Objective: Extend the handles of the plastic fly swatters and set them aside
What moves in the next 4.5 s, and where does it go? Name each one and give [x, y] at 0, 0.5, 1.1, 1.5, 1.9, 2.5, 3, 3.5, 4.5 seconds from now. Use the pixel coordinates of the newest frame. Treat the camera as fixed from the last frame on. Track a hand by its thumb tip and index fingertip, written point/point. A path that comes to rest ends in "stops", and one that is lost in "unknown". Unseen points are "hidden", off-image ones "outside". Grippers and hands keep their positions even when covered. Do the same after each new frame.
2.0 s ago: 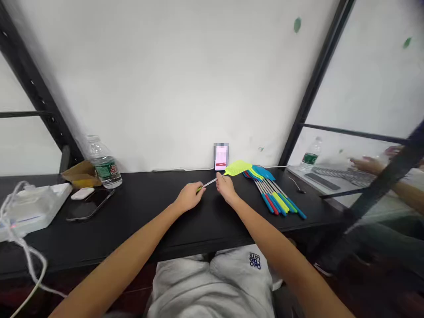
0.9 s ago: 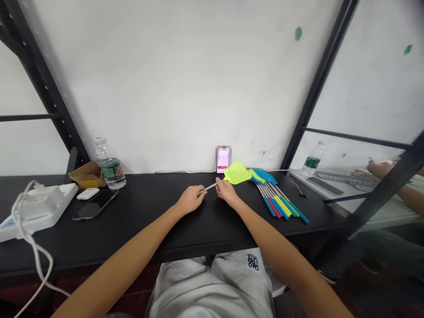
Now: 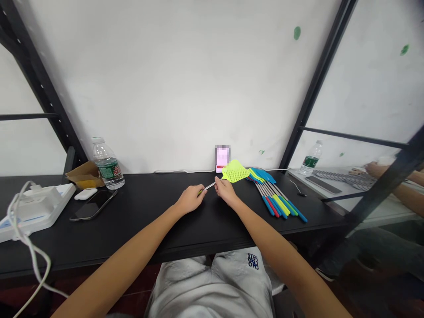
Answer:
lime green fly swatter: [223, 178] [223, 177] [223, 177] [214, 185] [213, 184] [179, 188] [157, 191] stops
blue fly swatter: [271, 184] [271, 184] [271, 184] [271, 184] [271, 184] [271, 184] [271, 184] [269, 180] [265, 172]
left hand: [207, 191]/[204, 196] [207, 191]/[204, 198] [209, 191]/[202, 200] [208, 189]/[199, 203] [208, 191]/[203, 199] [181, 193]/[169, 203] [160, 196]/[153, 203] [160, 196]/[152, 202] [157, 196]/[152, 196]
right hand: [215, 177]/[217, 189] [215, 177]/[218, 188] [214, 177]/[217, 188] [214, 177]/[216, 189] [213, 178]/[216, 189] [254, 175]/[254, 177] [261, 182]/[272, 182] [269, 184]/[274, 183] [268, 178]/[267, 175]

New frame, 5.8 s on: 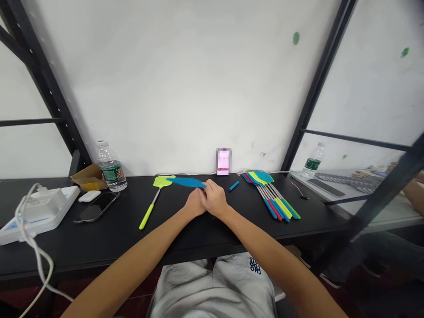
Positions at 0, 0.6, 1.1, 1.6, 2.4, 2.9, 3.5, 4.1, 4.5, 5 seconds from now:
blue fly swatter: [199, 185] [225, 175] [215, 178] [210, 185] [209, 184] [210, 182] [220, 179] [213, 184] [212, 185] [209, 185]
right hand: [199, 189]/[200, 189] [220, 175]/[216, 181] [217, 175]/[216, 185] [210, 185]/[212, 192] [210, 180]/[210, 189] [213, 178]/[211, 187] [221, 176]/[220, 184] [215, 186]/[217, 187] [214, 185]/[215, 188] [213, 184]/[213, 187]

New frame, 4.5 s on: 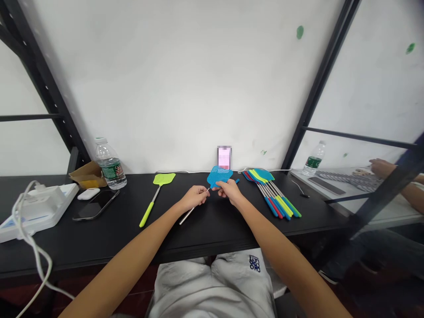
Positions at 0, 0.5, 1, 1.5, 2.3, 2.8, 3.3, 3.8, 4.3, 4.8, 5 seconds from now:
blue fly swatter: [215, 182] [213, 182] [213, 182] [211, 182] [212, 181] [211, 182] [195, 176] [179, 174] stops
blue handle grip: [237, 181] [237, 181] [237, 181] [237, 181] [237, 181] [237, 181] [233, 184] [229, 186] [216, 192] [212, 191] [211, 192]
left hand: [209, 193]/[210, 197] [208, 192]/[209, 196] [208, 191]/[209, 197] [208, 192]/[207, 198] [208, 192]/[207, 196] [209, 190]/[207, 196] [198, 180]/[198, 185] [187, 174]/[186, 179] [180, 173]/[182, 178] [179, 173]/[181, 177] [183, 173]/[184, 177]
right hand: [216, 183]/[217, 185] [215, 182]/[215, 185] [214, 182]/[216, 188] [214, 183]/[216, 189] [213, 183]/[215, 189] [213, 180]/[216, 188] [238, 187]/[234, 180] [233, 186]/[233, 183] [219, 192]/[220, 193] [215, 193]/[215, 195] [214, 193]/[214, 195]

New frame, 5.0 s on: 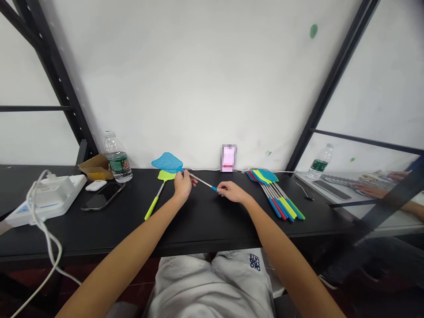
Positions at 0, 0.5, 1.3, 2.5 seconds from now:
blue fly swatter: [181, 170] [192, 172] [205, 166] [233, 173]
blue handle grip: [216, 190] [223, 202] [211, 203] hidden
left hand: [188, 169]/[188, 174] [199, 170]/[196, 176] [210, 184]/[210, 190] [217, 190]/[213, 195]
right hand: [218, 191]/[217, 193] [211, 193]/[212, 197] [206, 193]/[212, 196] [232, 167]/[226, 177]

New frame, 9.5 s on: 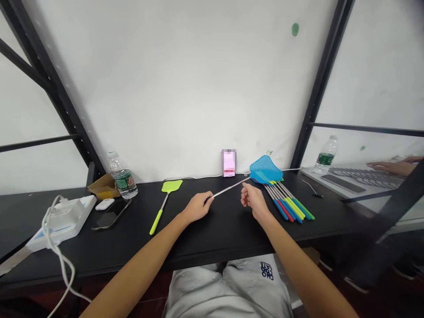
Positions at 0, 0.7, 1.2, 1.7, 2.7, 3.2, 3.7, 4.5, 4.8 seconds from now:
blue fly swatter: [250, 178] [254, 185] [254, 182] [254, 181] [253, 183] [256, 184] [253, 183] [242, 186] [241, 186]
right hand: [245, 183]/[246, 192] [251, 179]/[247, 188] [254, 178]/[250, 184] [258, 177]/[253, 181] [255, 178]/[250, 182] [264, 176]/[265, 182] [256, 179]/[256, 183] [243, 184]/[242, 187] [243, 183]/[243, 187]

